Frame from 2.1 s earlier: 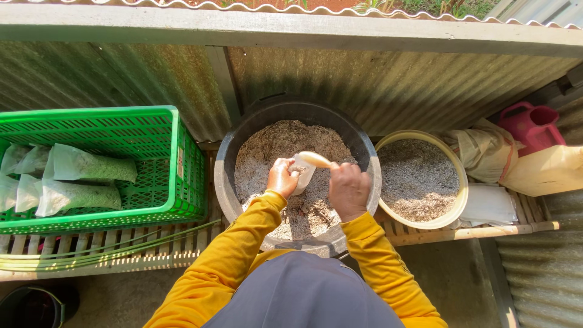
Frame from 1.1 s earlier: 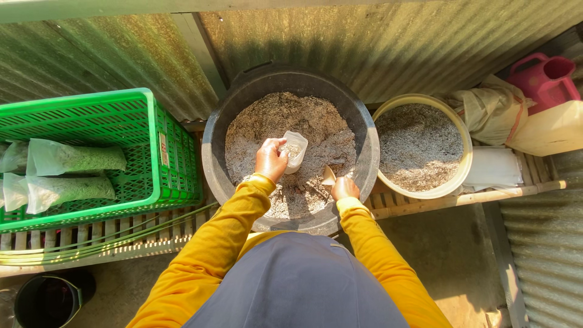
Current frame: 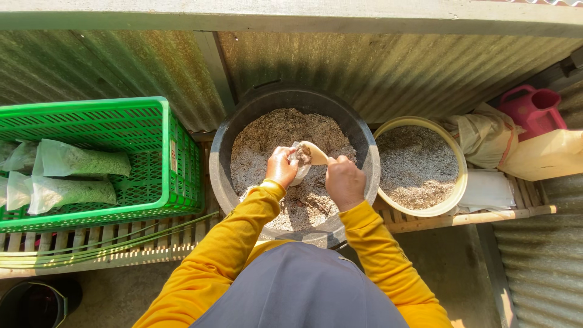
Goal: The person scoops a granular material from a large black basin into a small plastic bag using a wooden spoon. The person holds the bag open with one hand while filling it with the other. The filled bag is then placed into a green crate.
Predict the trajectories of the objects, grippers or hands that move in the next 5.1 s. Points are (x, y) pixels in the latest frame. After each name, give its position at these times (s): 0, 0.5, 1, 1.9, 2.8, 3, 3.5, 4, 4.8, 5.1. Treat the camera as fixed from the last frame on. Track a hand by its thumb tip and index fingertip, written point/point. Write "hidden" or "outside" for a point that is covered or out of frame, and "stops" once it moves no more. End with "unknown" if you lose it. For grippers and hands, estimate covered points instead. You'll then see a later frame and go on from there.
wooden spoon: (317, 155) (341, 183) (326, 194) (310, 153) (316, 199) (316, 187) (329, 189) (319, 200) (317, 152) (305, 149)
right hand: (331, 163)/(334, 163) (351, 185)/(356, 186) (332, 203)/(337, 203) (322, 167)/(326, 156) (324, 196)/(325, 197) (331, 189)/(326, 186) (341, 184)/(338, 185) (345, 186)/(344, 181) (336, 159)/(330, 157) (318, 158)/(320, 154)

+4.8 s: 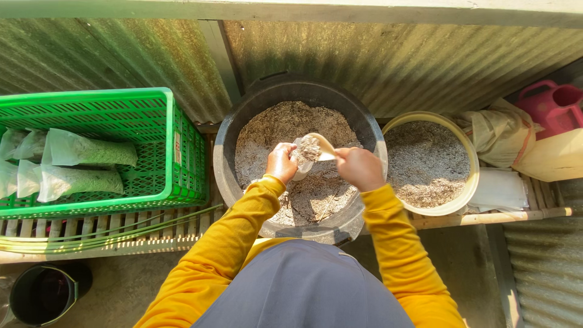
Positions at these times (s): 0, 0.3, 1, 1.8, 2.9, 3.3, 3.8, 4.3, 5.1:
wooden spoon: (322, 149) (311, 146) (331, 188) (329, 187) (338, 148) (326, 188) (320, 210) (325, 158) (340, 186)
right hand: (342, 157)/(336, 155) (324, 155)/(326, 151) (338, 191)/(344, 193) (350, 195)/(341, 189) (352, 169)/(355, 156) (343, 189)/(341, 188) (335, 210)/(330, 207) (346, 168)/(340, 163) (354, 191)/(354, 191)

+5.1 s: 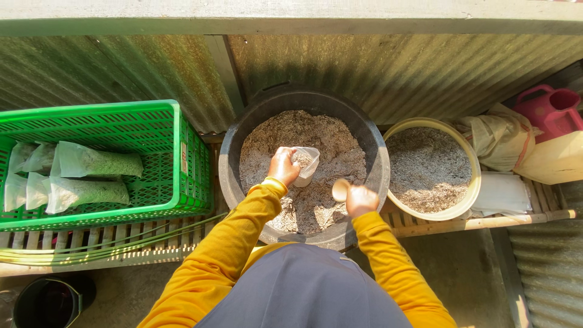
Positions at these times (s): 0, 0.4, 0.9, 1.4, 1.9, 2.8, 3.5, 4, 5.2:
small translucent plastic bag: (305, 166) (306, 164) (305, 163) (306, 161) (305, 168) (308, 167) (320, 159) (320, 157) (309, 167)
wooden spoon: (341, 190) (328, 187) (321, 207) (331, 179) (313, 150) (331, 199) stops
left hand: (297, 166)/(296, 151) (298, 163)/(296, 151) (295, 164)/(295, 152) (298, 161)/(298, 150) (301, 160)/(297, 149) (303, 172)/(298, 165) (304, 148)/(306, 150) (305, 144)/(305, 144) (297, 162)/(301, 151)
right hand: (354, 194)/(354, 194) (339, 193)/(340, 191) (331, 210)/(328, 206) (350, 188)/(343, 182) (332, 161)/(331, 151) (329, 170)/(321, 162) (343, 152)/(344, 153) (342, 148)/(345, 148) (329, 160)/(326, 157)

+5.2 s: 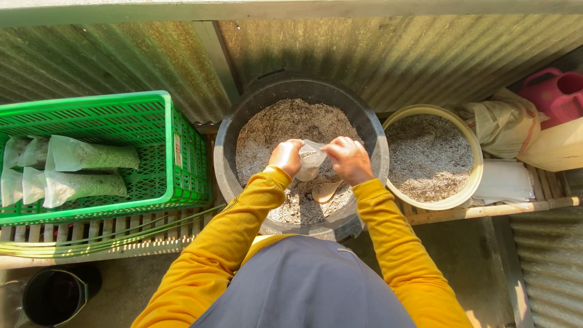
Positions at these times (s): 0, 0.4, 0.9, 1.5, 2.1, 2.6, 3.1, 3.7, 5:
wooden spoon: (327, 191) (325, 190) (332, 205) (333, 194) (334, 183) (330, 189) (353, 167) (324, 151) (326, 199)
right hand: (330, 153)/(326, 150) (344, 183)/(342, 180) (345, 189)/(346, 189) (352, 188)/(354, 193) (346, 186)/(347, 186) (344, 189)/(343, 188) (373, 176)/(372, 172) (339, 169)/(344, 163) (342, 199)/(340, 197)

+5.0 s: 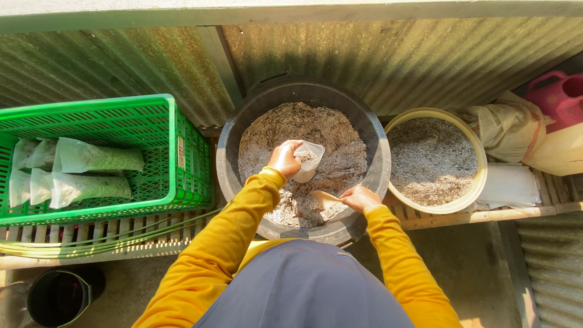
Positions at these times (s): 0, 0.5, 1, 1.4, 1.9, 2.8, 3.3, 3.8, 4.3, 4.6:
wooden spoon: (328, 200) (329, 152) (339, 146) (329, 193) (322, 200) (330, 156) (349, 160) (329, 207) (346, 179) (335, 155)
right hand: (343, 201)/(342, 198) (354, 163)/(350, 160) (355, 168)/(358, 158) (344, 195)/(344, 195) (335, 205)/(334, 203) (355, 169)/(352, 164) (363, 173)/(367, 169) (323, 205)/(340, 214) (369, 188)/(367, 186) (359, 167)/(358, 164)

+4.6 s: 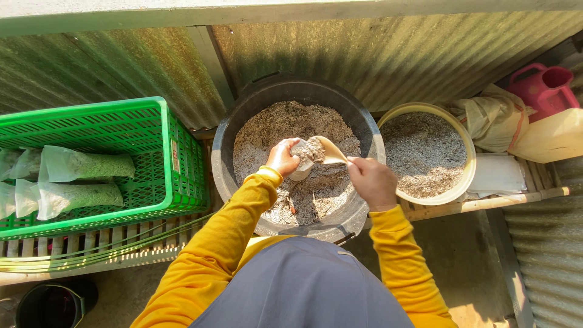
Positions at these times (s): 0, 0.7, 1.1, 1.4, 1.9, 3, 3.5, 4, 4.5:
small translucent plastic bag: (302, 162) (303, 162) (307, 163) (308, 162) (314, 163) (310, 175) (308, 174) (309, 173) (303, 174)
wooden spoon: (329, 152) (339, 189) (329, 193) stops
left hand: (295, 159)/(299, 139) (295, 164)/(299, 143) (298, 165)/(305, 149) (287, 161)/(289, 154) (295, 157)/(299, 155) (301, 169)/(301, 167) (302, 165)/(302, 163) (300, 161)/(295, 160) (294, 160)/(293, 155)
right hand: (352, 164)/(351, 161) (354, 194)/(356, 193) (328, 164)/(315, 154) (326, 151)/(329, 150) (331, 158)/(334, 154) (317, 173)/(317, 168) (320, 168)/(319, 166) (320, 169)/(319, 165) (314, 174)/(313, 167)

